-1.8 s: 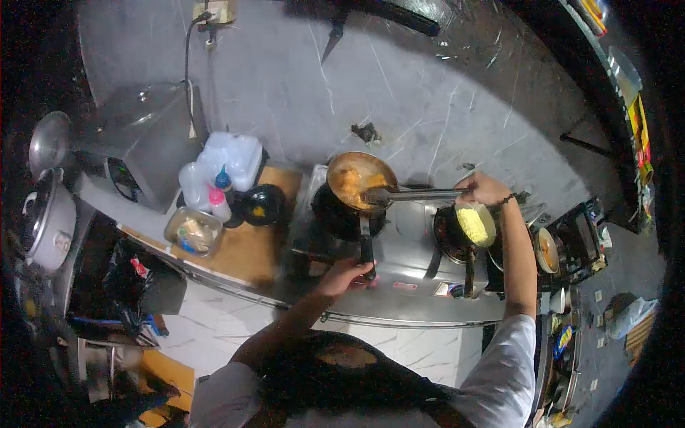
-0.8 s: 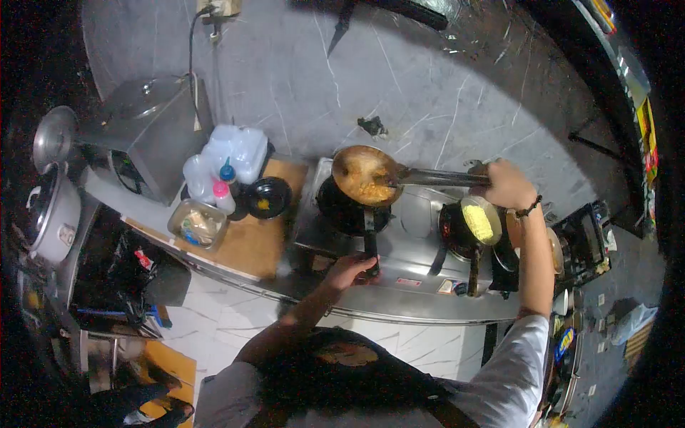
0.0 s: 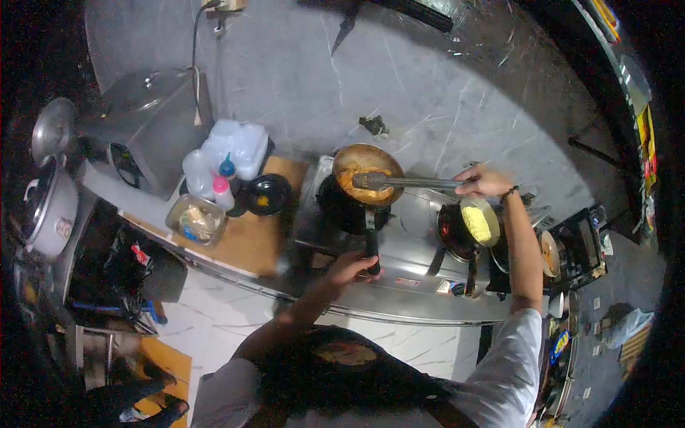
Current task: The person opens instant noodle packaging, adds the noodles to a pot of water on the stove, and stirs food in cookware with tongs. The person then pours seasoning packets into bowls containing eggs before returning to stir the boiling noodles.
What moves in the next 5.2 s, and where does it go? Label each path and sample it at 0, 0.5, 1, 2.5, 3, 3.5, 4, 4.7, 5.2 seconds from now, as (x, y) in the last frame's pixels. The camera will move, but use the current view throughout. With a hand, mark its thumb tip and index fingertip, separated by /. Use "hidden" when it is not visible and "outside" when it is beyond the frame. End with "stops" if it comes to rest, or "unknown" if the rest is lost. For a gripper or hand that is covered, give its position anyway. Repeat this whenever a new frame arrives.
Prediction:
metal tongs: (412, 182) (424, 187) (408, 181) (421, 172) (412, 152) (393, 154) (405, 174) (414, 167) (410, 173)
right hand: (461, 192)/(461, 188) (467, 201)/(470, 194) (423, 187)/(440, 184) (456, 182)/(457, 173) (445, 152)/(441, 140) (426, 152)/(421, 141) (445, 198)/(443, 185) (456, 182)/(460, 174) (448, 192)/(447, 181)

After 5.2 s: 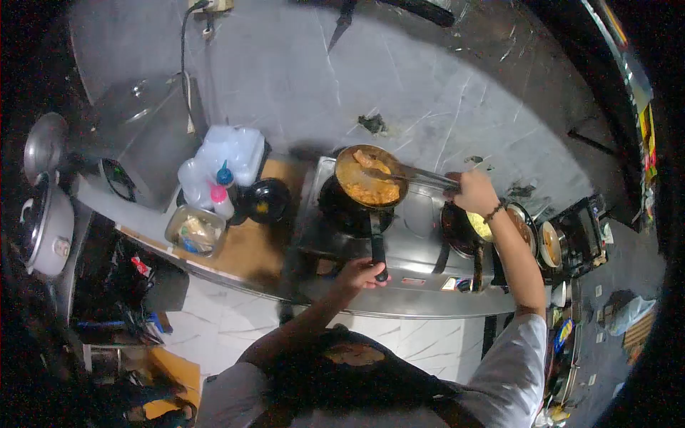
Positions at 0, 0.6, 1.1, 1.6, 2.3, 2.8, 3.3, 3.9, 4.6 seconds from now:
metal tongs: (415, 174) (403, 182) (421, 187) (428, 184) (413, 175) (432, 168) (435, 173) (431, 175) (417, 174)
right hand: (454, 193)/(453, 181) (430, 218)/(438, 204) (453, 215)/(456, 201) (471, 200)/(472, 188) (449, 177)/(452, 170) (466, 186)/(465, 169) (476, 187)/(475, 173) (465, 187)/(465, 176) (449, 187)/(454, 175)

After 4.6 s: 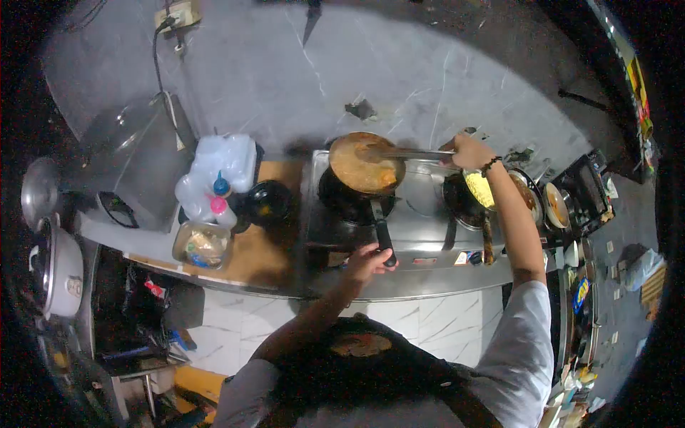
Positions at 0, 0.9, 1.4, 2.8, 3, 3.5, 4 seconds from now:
metal tongs: (412, 154) (431, 162) (428, 168) (566, 218) (557, 199) (530, 196) (523, 193)
left hand: (393, 249)/(397, 255) (392, 248)/(396, 250) (391, 247)/(395, 251) (400, 309)/(401, 309) (408, 333)/(405, 332) (390, 347)/(385, 346) (363, 357)/(360, 356)
right hand: (446, 163)/(449, 149) (466, 163)/(473, 157) (456, 182)/(461, 168) (565, 237)/(568, 237) (566, 225)/(566, 218) (543, 205)/(544, 206) (540, 202)/(542, 196)

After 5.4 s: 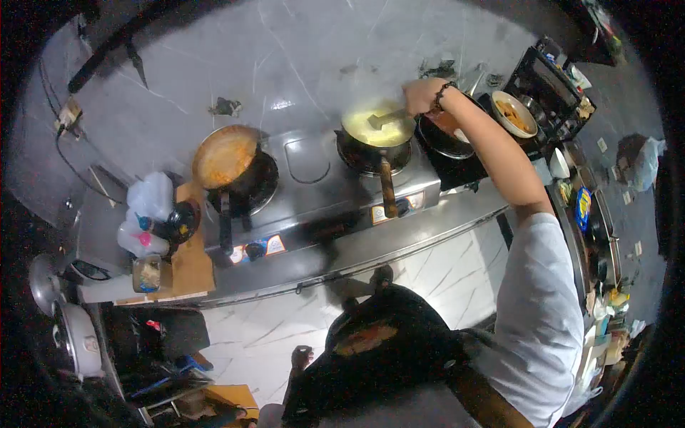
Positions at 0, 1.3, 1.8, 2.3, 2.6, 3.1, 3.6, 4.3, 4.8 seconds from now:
metal tongs: (394, 117) (421, 113) (396, 117) (388, 114) (398, 116) (410, 116) (405, 114) (520, 121) (521, 121)
left hand: (314, 345)/(312, 345) (315, 347)/(311, 344) (313, 334)/(311, 335) (316, 342)/(312, 340) (317, 337)/(315, 336) (315, 339)/(311, 336) (316, 337)/(314, 336) (374, 309)/(370, 308) (384, 309)/(382, 309)
right hand: (415, 112)/(420, 105) (454, 110)/(464, 115) (427, 109)/(430, 106) (416, 106)/(428, 101) (439, 113)/(443, 115) (438, 123)/(440, 116) (440, 130)/(450, 127) (530, 133)/(535, 135) (513, 187)/(520, 183)

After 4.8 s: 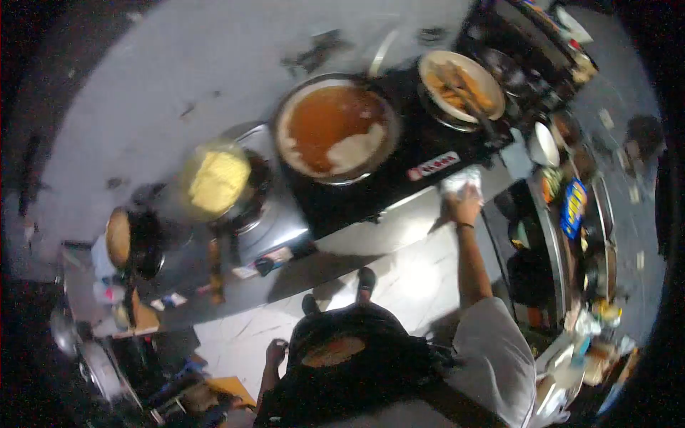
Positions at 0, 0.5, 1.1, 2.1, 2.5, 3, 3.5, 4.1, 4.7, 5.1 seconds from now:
white cleaning cloth: (461, 187) (285, 310) (188, 231) (187, 225) (171, 195) (192, 291) (350, 250) (384, 240) stops
left hand: (289, 342)/(288, 341) (250, 338)/(250, 340) (219, 363)/(220, 362) (221, 365)/(224, 365) (218, 361)/(222, 362) (217, 351)/(221, 353) (239, 327)/(242, 329) (360, 320)/(359, 313) (469, 265)/(459, 260) (569, 204)/(565, 188)
right hand: (459, 193)/(472, 186) (298, 323)/(297, 312) (183, 242)/(175, 226) (176, 241)/(173, 224) (164, 206)/(161, 196) (196, 310)/(190, 304) (344, 273)/(339, 254) (390, 367)/(392, 359) (516, 329)/(503, 323) (574, 282)/(570, 279)

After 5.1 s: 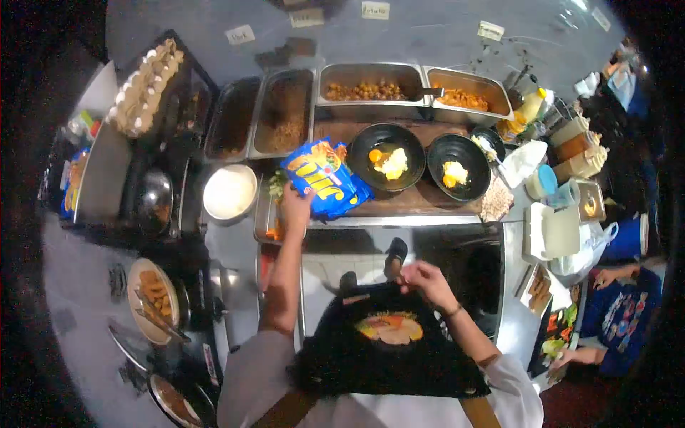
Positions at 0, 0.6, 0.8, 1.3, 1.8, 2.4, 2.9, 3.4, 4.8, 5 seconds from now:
blue instant noodle packet: (326, 182) (351, 198) (362, 188) (363, 176) (424, 206) (469, 225) (488, 231) (484, 210) (476, 218) (468, 214)
white and blue seasoning sachet: hidden hidden hidden hidden hidden hidden hidden hidden (532, 200) (518, 176)
left hand: (317, 190)/(296, 181) (319, 224)/(316, 217) (322, 211)/(322, 205) (350, 175)/(353, 167) (392, 196)/(394, 191) (457, 204)/(458, 202) (476, 203)/(474, 200) (455, 190)/(454, 186) (447, 197)/(445, 194) (435, 202)/(432, 198)
right hand: (410, 274)/(404, 272) (399, 169)/(381, 160) (403, 168)/(387, 163) (379, 202)/(376, 193) (410, 217)/(412, 216) (455, 236)/(459, 235) (482, 243)/(485, 238) (535, 202)/(534, 200) (541, 207)/(540, 206) (516, 197)/(530, 182)

